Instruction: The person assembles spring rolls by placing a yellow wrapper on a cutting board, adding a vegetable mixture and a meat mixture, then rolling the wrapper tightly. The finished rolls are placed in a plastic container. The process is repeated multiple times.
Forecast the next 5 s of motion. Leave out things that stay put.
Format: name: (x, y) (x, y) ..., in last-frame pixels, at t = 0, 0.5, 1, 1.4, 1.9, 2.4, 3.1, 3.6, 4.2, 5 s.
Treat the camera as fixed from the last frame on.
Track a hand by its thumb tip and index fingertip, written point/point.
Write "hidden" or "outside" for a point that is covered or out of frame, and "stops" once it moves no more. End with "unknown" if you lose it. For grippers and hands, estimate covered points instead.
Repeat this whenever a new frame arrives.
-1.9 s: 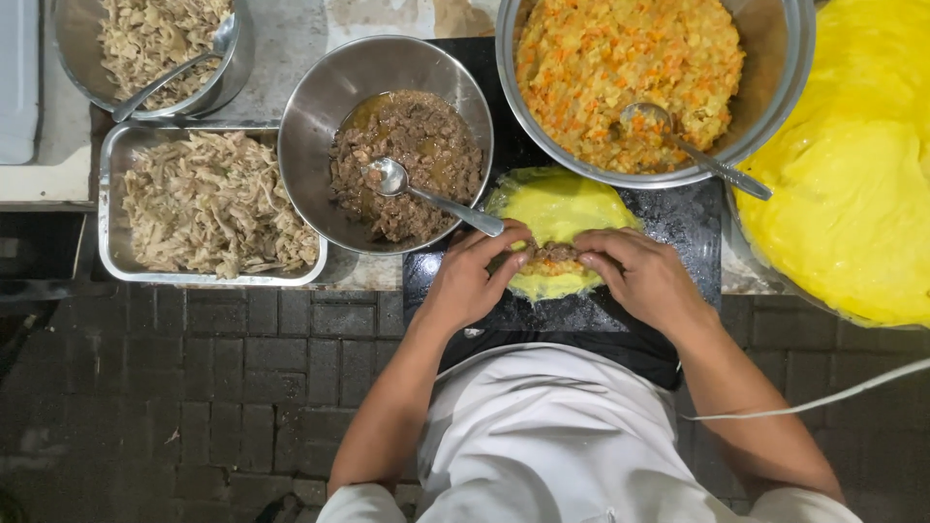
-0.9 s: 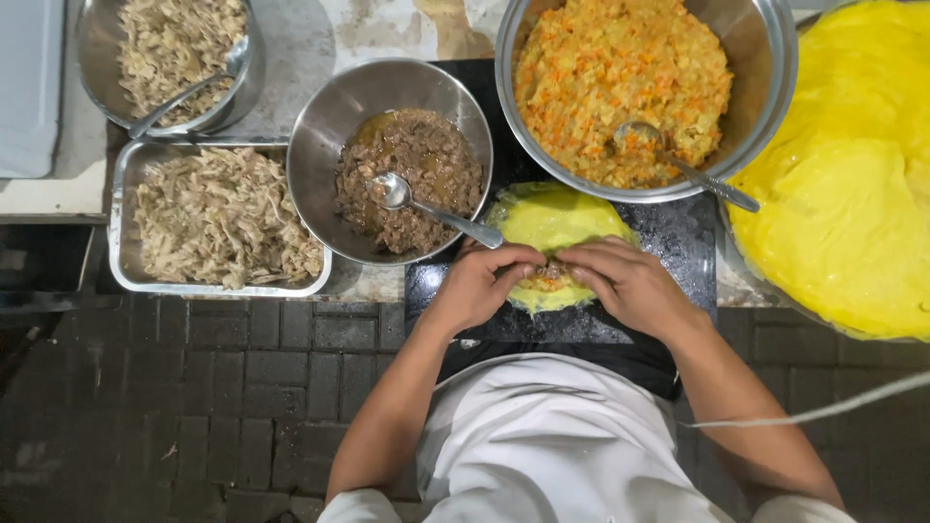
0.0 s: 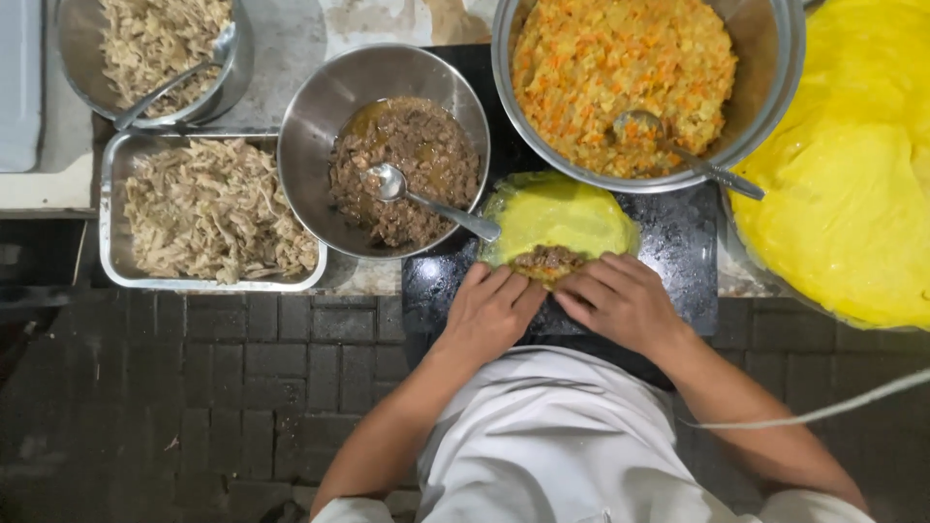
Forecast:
yellow spring roll wrapper with filling: (557, 235) (556, 234) (556, 227) (557, 222) (560, 224) (561, 224) (544, 222) (538, 224) (549, 218) (547, 215)
left hand: (549, 288)/(544, 283) (541, 285)/(536, 278) (536, 249)/(542, 239) (539, 237)/(540, 231) (542, 266)/(545, 246) (550, 265)/(561, 240) (551, 274)/(553, 243) (494, 266)/(491, 264) (539, 268)/(548, 258) (541, 242)/(543, 228)
right hand: (555, 290)/(558, 284) (563, 278)/(560, 269) (563, 253)/(561, 233) (552, 282)/(548, 256) (563, 262)/(569, 224) (593, 277)/(602, 246) (561, 260)/(561, 231) (539, 271)/(529, 245) (547, 266)/(545, 220) (551, 226)/(561, 177)

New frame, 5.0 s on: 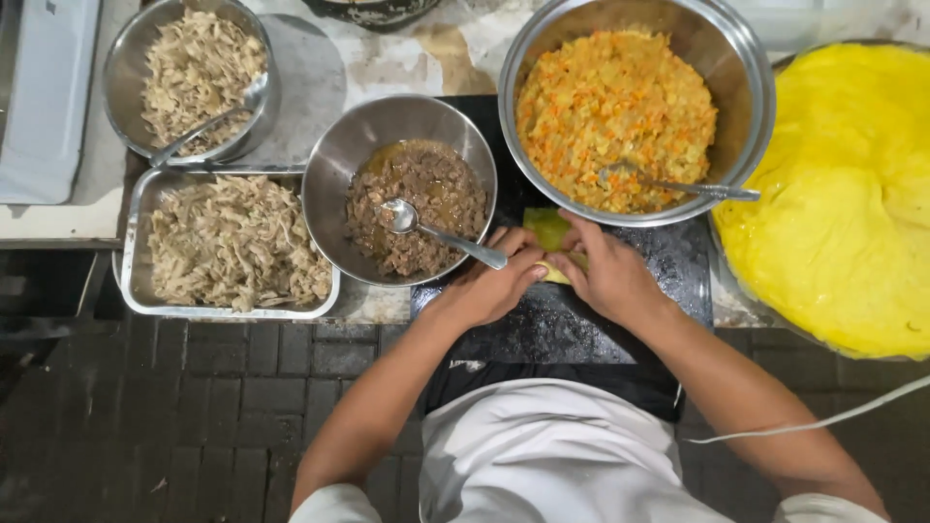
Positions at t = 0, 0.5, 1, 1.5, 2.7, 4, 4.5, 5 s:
yellow spring roll wrapper with filling: (549, 248) (557, 249) (552, 241) (551, 232) (561, 298) (556, 301) stops
left hand: (544, 274)/(546, 261) (553, 288)/(541, 249) (546, 258)/(541, 244) (548, 240)/(543, 228) (558, 315)/(548, 287) (555, 313)/(541, 286) (542, 280)/(528, 271) (534, 273)/(529, 273)
right hand: (553, 259)/(562, 214) (566, 287)/(582, 244) (562, 252)/(562, 235) (579, 253)/(564, 235) (563, 274)/(565, 270) (556, 272)/(566, 272) (567, 283)/(563, 270) (560, 278)/(561, 268)

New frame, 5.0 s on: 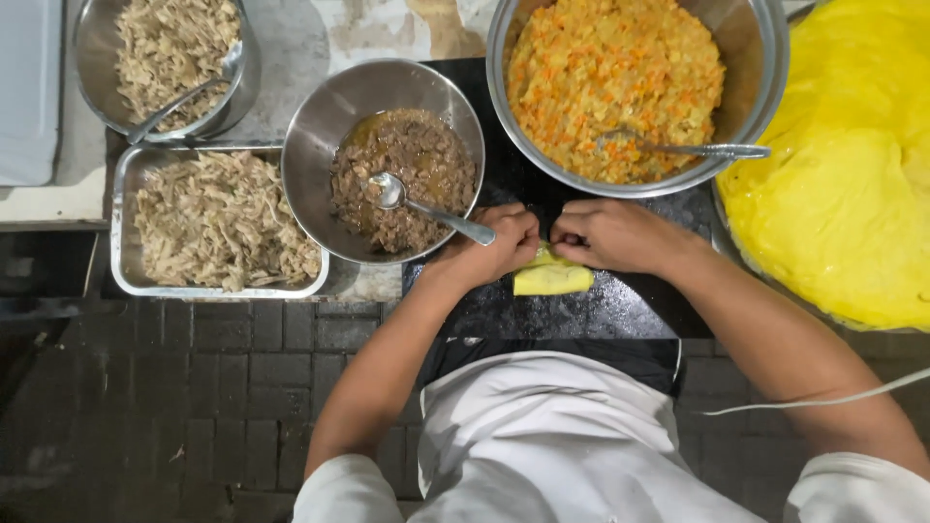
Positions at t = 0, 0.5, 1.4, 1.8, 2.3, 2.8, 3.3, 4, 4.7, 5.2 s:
left hand: (530, 245)/(525, 246) (527, 242)/(534, 237) (530, 254)/(541, 246) (548, 250)/(553, 245) (548, 249)/(543, 247) (541, 250)/(540, 253) (537, 248)/(538, 250) (546, 253)/(547, 247) (547, 247)/(541, 250) (544, 285)/(541, 272)
right hand: (556, 250)/(558, 239) (560, 257)/(562, 246) (561, 247)/(561, 247) (566, 247)/(566, 245) (578, 246)/(570, 241) (572, 252)/(575, 248) (572, 254)/(572, 253) (569, 245)/(566, 239) (565, 253)/(569, 244) (578, 255)/(575, 231)

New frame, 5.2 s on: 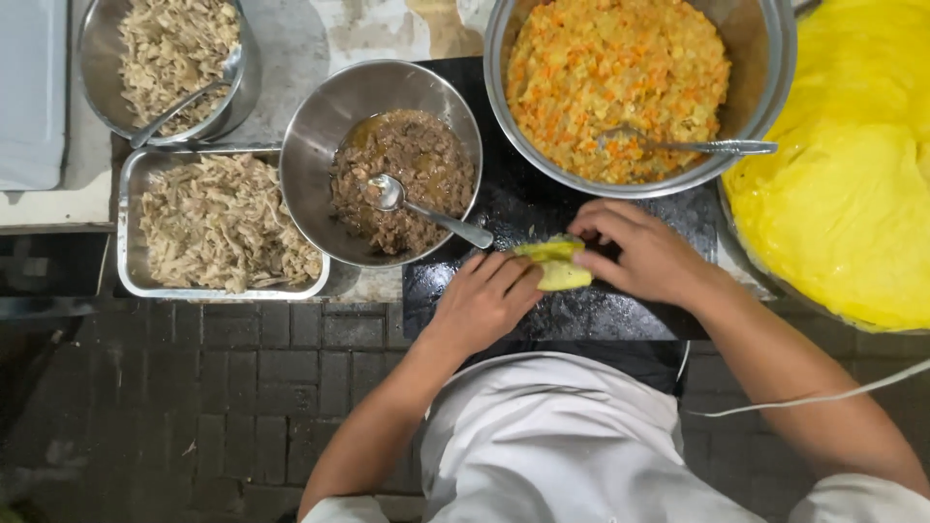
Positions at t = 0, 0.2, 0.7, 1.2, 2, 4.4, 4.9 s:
yellow spring roll wrapper with filling: (555, 267) (556, 261) (548, 253) (549, 249) (565, 292) outside outside
left hand: (543, 287)/(541, 274) (539, 277)/(537, 255) (545, 277)/(539, 241) (548, 270)/(541, 230) (547, 306)/(543, 262) unknown
right hand: (578, 256)/(575, 232) (574, 294)/(584, 255) (567, 254)/(575, 235) (553, 266)/(543, 242) (576, 324)/(560, 276) outside outside

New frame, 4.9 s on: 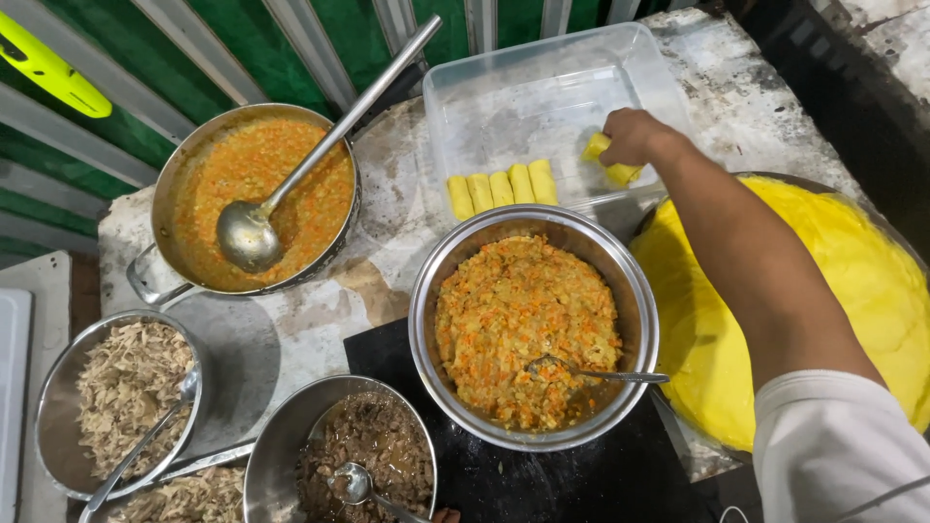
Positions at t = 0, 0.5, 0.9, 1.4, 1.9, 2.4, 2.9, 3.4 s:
yellow spring roll wrapper with filling: (610, 158) (660, 186) outside (552, 495) (556, 491) (549, 500) (557, 514) outside
right hand: (602, 159)/(609, 147) (660, 182)/(621, 171) outside (564, 511)/(545, 462) (586, 496)/(552, 461) (576, 501)/(544, 484) outside/(564, 492) outside/(564, 504)

